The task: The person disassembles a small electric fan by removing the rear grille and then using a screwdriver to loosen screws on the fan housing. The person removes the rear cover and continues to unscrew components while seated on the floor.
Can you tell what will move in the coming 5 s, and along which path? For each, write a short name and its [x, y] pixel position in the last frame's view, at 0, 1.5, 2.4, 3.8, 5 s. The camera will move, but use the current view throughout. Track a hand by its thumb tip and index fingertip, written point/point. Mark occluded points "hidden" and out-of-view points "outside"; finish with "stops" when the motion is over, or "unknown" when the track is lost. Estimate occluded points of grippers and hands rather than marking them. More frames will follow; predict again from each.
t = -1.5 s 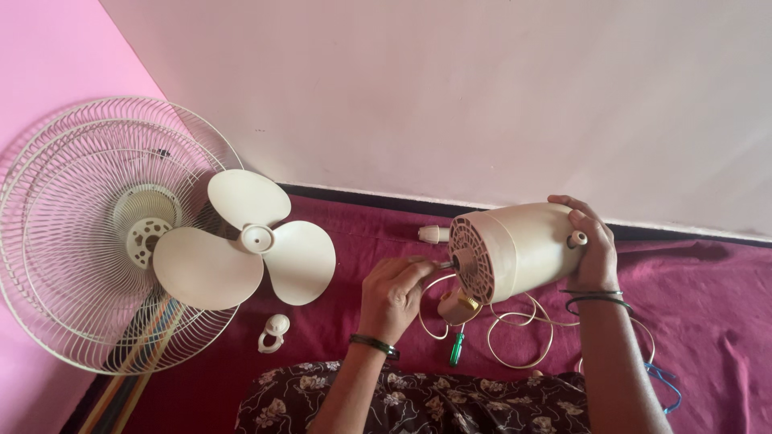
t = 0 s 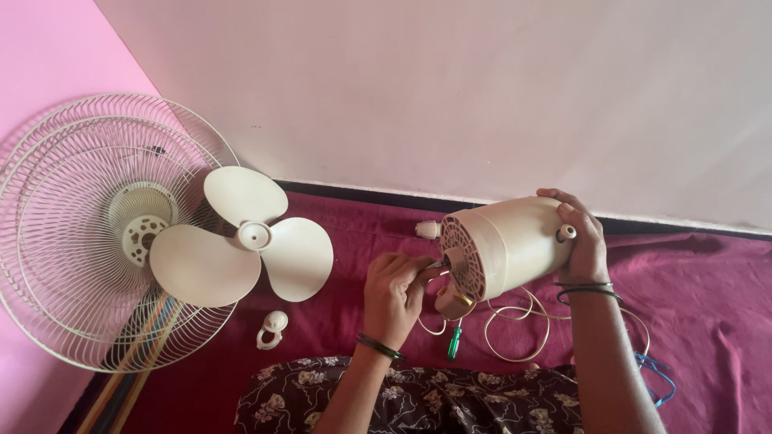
cream fan motor housing with neck and cord: [504, 246] [528, 252] [474, 231] [423, 258] [355, 311]
left hand: [432, 269]/[433, 261] [522, 322]/[470, 230] [414, 254]/[417, 217] [413, 263]/[351, 228] [312, 299]/[316, 294]
right hand: [567, 209]/[544, 193] [586, 209]/[555, 194] [537, 213]/[529, 199] [455, 301]/[492, 230] [352, 331]/[340, 289]

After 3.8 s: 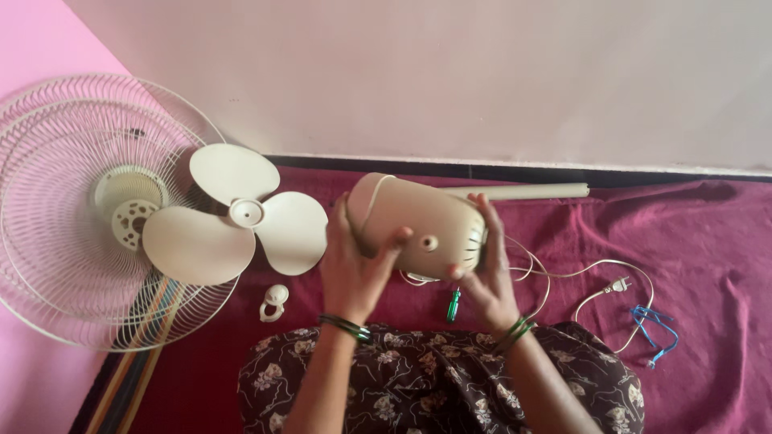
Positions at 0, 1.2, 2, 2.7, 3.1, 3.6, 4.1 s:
cream fan motor housing with neck and cord: [416, 225] [360, 287] [357, 295] [376, 302] stops
left hand: [404, 231]/[344, 200] [315, 274]/[320, 269] [407, 298]/[410, 276] [445, 279]/[427, 260] [433, 281]/[426, 256] stops
right hand: [449, 267]/[487, 194] [354, 303]/[342, 262] [457, 308]/[466, 291] [457, 303]/[466, 302] [470, 318]/[459, 301] [460, 305]/[458, 298] [458, 306]/[452, 298]

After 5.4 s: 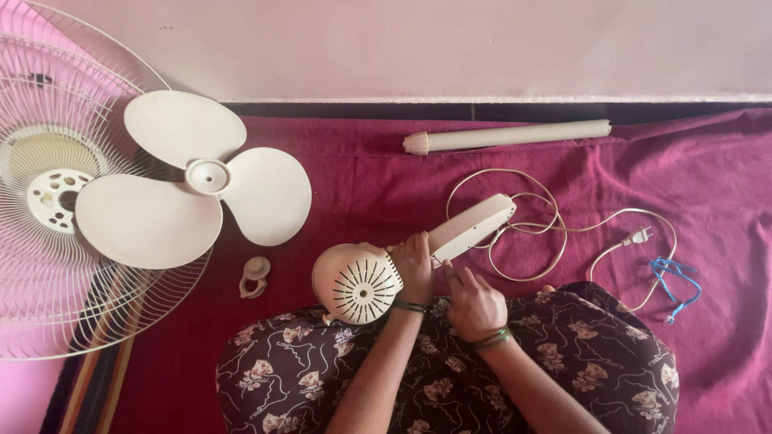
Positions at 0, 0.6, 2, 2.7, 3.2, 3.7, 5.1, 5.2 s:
green-handled screwdriver: [449, 270] [458, 286] [462, 291] [454, 284] [453, 283] [456, 288] [502, 253] [501, 251]
left hand: [428, 251]/[424, 236] [438, 284]/[436, 273] [417, 252]/[413, 226] [421, 247]/[417, 234] [422, 247]/[417, 235] [422, 248]/[418, 233] [465, 243]/[440, 217] [470, 237]/[448, 216]
right hand: [462, 292]/[448, 265] [457, 289]/[446, 261] [461, 280]/[453, 272] [456, 282]/[449, 266] [448, 280]/[449, 263] [456, 276]/[449, 272] [502, 260]/[494, 240] [502, 262]/[493, 241]

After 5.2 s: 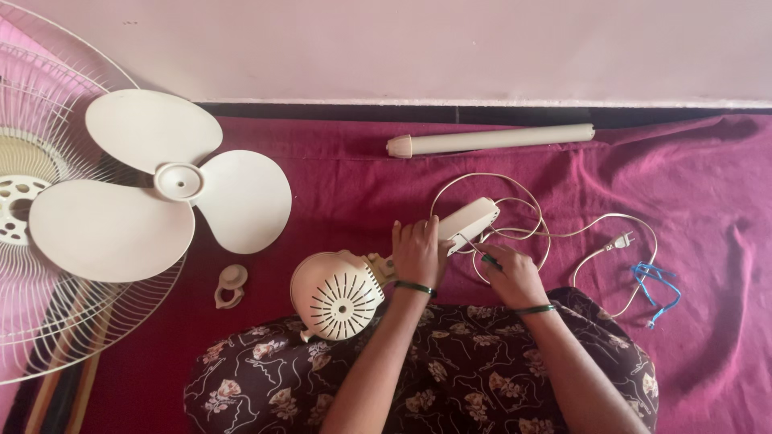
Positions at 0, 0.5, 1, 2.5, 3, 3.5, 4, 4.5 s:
left hand: [455, 241]/[433, 220] [455, 236]/[439, 224] [453, 237]/[438, 221] [454, 233]/[440, 219] [451, 231]/[439, 219] [461, 235]/[465, 233] [458, 228]/[463, 230] [454, 236]/[458, 212]
right hand: [487, 267]/[478, 245] [489, 258]/[476, 245] [485, 254]/[474, 246] [485, 258]/[473, 237] [483, 253]/[474, 238] [481, 258]/[472, 237] [498, 249]/[481, 244] [484, 264]/[477, 247]

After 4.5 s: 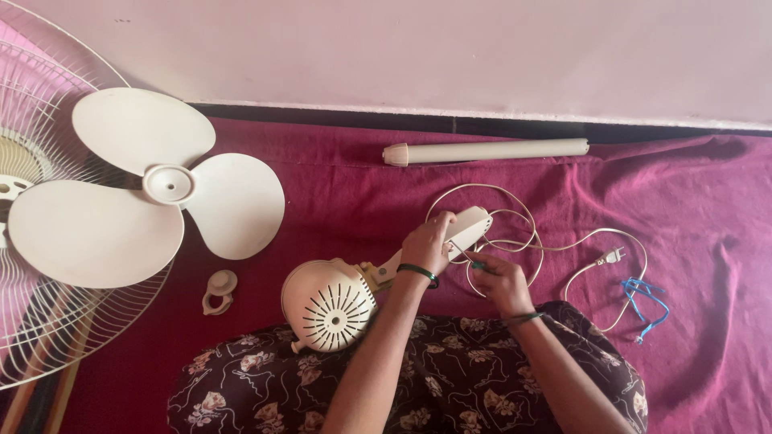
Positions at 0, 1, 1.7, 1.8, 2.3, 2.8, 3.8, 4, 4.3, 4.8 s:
green-handled screwdriver: [474, 263] [482, 276] [481, 278] [481, 280] [468, 258] [475, 258] [473, 271] [477, 273] [466, 257] [470, 270]

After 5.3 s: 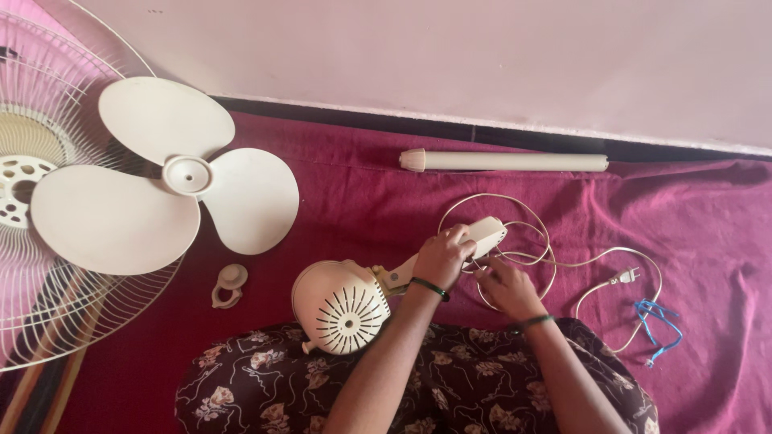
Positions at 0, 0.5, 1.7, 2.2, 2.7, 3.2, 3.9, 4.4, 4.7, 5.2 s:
cream fan motor housing with neck and cord: [353, 301] [351, 300] [351, 300] [352, 300] [351, 296] [351, 293] [348, 282] [347, 282] [347, 283] [351, 290]
green-handled screwdriver: [485, 270] [479, 264] [476, 271] [484, 275] [483, 266] [484, 291] [482, 287] stops
left hand: [465, 250]/[468, 251] [461, 253]/[463, 227] [460, 248]/[468, 230] [460, 251]/[462, 231] [462, 249]/[460, 226] [467, 243]/[452, 223] stops
right hand: [477, 270]/[478, 262] [496, 281]/[486, 258] [485, 276]/[481, 264] [477, 280]/[476, 261] [488, 279]/[481, 255] [476, 293]/[479, 278] [480, 293]/[478, 277] [481, 291]/[479, 277] [481, 294]/[479, 275] [481, 286]/[476, 268]

